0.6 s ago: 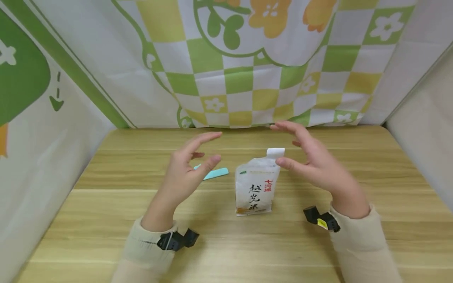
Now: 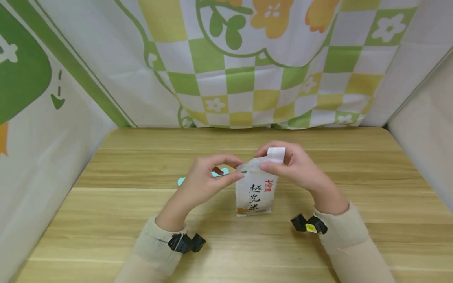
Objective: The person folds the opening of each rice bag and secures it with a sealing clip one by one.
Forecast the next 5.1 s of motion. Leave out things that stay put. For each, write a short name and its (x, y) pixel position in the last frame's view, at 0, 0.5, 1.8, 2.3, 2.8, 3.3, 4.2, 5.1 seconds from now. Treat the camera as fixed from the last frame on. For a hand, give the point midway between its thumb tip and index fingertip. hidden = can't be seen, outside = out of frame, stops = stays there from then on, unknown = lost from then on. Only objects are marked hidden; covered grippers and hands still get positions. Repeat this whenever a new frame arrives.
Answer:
left hand: (237, 170) (235, 172) (241, 170) (245, 171) (245, 172) (241, 177) (235, 183) (219, 165)
right hand: (253, 162) (252, 164) (256, 165) (255, 166) (254, 167) (253, 169) (248, 174) (246, 174)

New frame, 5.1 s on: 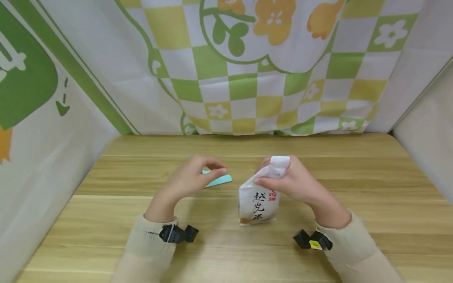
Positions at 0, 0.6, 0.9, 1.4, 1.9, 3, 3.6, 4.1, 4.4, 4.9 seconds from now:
turquoise sealing clip: (214, 182) (214, 182) (208, 182) (209, 188) (208, 186) (212, 174) (203, 177) (208, 195) (207, 198) (211, 198)
left hand: (222, 171) (204, 167) (205, 170) (203, 177) (202, 181) (204, 169) (198, 178) (199, 193) (201, 196) (205, 196)

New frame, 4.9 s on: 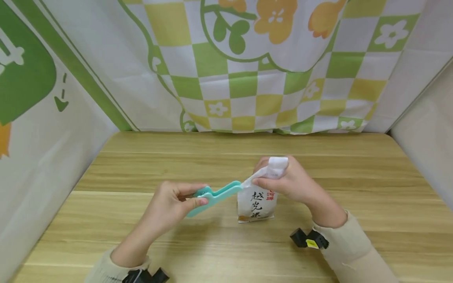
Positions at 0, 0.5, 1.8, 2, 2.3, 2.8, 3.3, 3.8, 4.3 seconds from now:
turquoise sealing clip: (213, 197) (217, 196) (229, 191) (232, 190) (235, 190) (243, 185) (252, 178) (256, 173) (256, 171)
left hand: (204, 194) (208, 191) (219, 187) (222, 185) (224, 185) (231, 180) (240, 172) (246, 167) (247, 172)
right hand: (249, 180) (248, 181) (255, 178) (257, 180) (258, 182) (256, 182) (254, 181) stops

